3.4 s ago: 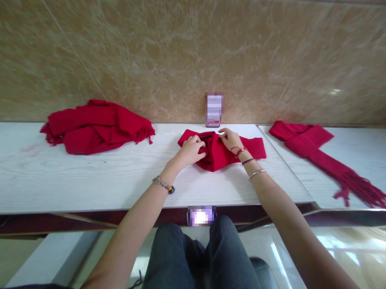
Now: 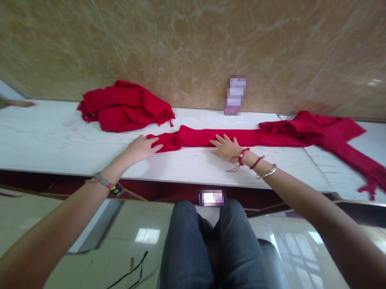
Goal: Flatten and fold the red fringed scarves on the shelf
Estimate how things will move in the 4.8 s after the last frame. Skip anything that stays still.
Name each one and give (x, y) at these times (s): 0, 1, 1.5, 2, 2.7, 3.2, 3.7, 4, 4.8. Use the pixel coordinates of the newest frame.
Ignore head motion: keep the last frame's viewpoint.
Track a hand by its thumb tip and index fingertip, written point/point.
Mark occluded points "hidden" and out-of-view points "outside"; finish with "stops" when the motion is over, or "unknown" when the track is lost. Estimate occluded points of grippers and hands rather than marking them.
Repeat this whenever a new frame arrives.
red fringed scarf: (202, 138) (220, 146) (290, 150) (242, 142) (217, 154) (206, 166) (212, 173) (223, 171) (223, 171)
left hand: (162, 146)/(159, 139) (178, 135)/(176, 128) (271, 132)/(277, 130) (224, 140)/(227, 134) (212, 132)/(215, 127) (163, 142)/(145, 141) (185, 149)/(186, 149) (201, 141)/(204, 132) (249, 159)/(255, 143)
right hand: (211, 150)/(210, 141) (217, 159)/(210, 163) (325, 165)/(312, 172) (277, 152)/(276, 142) (260, 142)/(256, 137) unknown

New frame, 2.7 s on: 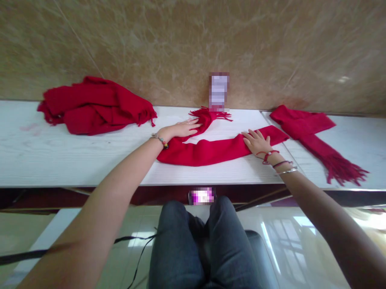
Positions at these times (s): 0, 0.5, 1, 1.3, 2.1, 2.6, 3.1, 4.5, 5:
red fringed scarf: (202, 153) (192, 166) (197, 173) (208, 170) (209, 170) (203, 171) (190, 124) (194, 142) (203, 140)
left hand: (195, 131)/(199, 125) (142, 144)/(123, 145) (166, 150)/(169, 150) (184, 141)/(187, 132) (232, 156)/(237, 141) (201, 167)/(205, 156) (180, 113)/(173, 113) (230, 150)/(232, 139) (239, 152)/(245, 145)

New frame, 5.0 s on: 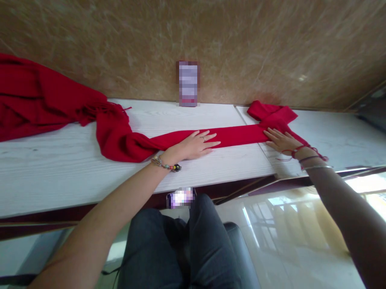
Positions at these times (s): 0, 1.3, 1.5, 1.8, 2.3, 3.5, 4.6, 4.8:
left hand: (212, 150)/(219, 143) (210, 150)/(218, 143) (211, 153)/(220, 147) (211, 152)/(220, 145) (210, 147)/(214, 139) (203, 146)/(215, 141) (207, 147)/(210, 136) (205, 144)/(205, 133)
right hand: (266, 142)/(262, 132) (284, 140)/(276, 132) (288, 143)/(278, 134) (248, 137)/(241, 128) (240, 143)/(230, 138) (241, 142)/(234, 139) (220, 136)/(218, 128) (221, 138)/(217, 129)

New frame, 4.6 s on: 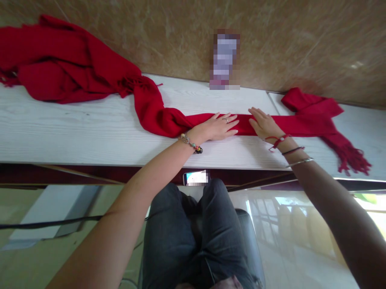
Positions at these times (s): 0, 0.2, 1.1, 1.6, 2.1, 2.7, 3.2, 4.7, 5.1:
red fringed scarf: (196, 121) (197, 121) (206, 122) (206, 122) (210, 124) (211, 124) (212, 123) (206, 124) (207, 124)
left hand: (236, 131)/(239, 121) (234, 128)/(234, 116) (158, 103)/(171, 98) (150, 102)/(155, 104) unknown
right hand: (250, 122)/(247, 113) (250, 124)/(246, 115) (211, 125)/(207, 112) (216, 128)/(202, 119) (215, 131)/(199, 126) (208, 136)/(198, 128) (206, 135)/(196, 127) (201, 134)/(194, 127) (149, 132)/(144, 129)

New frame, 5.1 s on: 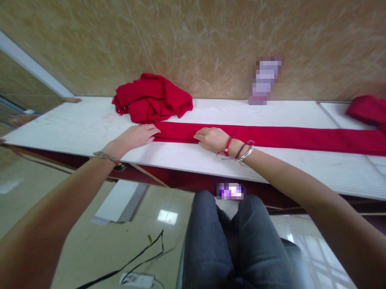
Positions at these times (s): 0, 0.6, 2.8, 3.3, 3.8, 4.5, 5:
red fringed scarf: (250, 136) (251, 136) (253, 137) stops
right hand: (199, 142)/(195, 140) (191, 137)/(189, 138) (196, 140)/(195, 142) (196, 148)/(189, 139) (199, 137)/(198, 127) (284, 139)/(281, 129) (278, 137)/(271, 127)

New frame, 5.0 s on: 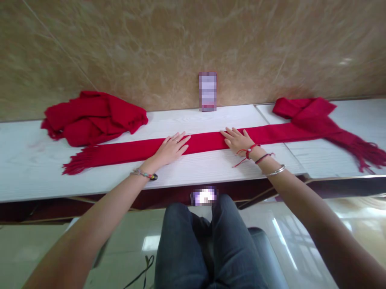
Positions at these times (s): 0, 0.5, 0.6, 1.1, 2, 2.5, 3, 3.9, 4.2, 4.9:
left hand: (187, 147)/(190, 138) (187, 145)/(190, 136) (190, 146)/(192, 137) (155, 156)/(161, 146) (143, 159)/(151, 156) (144, 161)/(148, 162) (167, 154)/(174, 145) (228, 149)/(236, 143) (227, 151)/(235, 147) (226, 151)/(234, 146)
right hand: (226, 140)/(221, 132) (274, 128)/(272, 121) (255, 131)/(252, 122) (209, 148)/(203, 139) (182, 152)/(182, 153) (181, 156)/(179, 156) (184, 159)/(175, 151) unknown

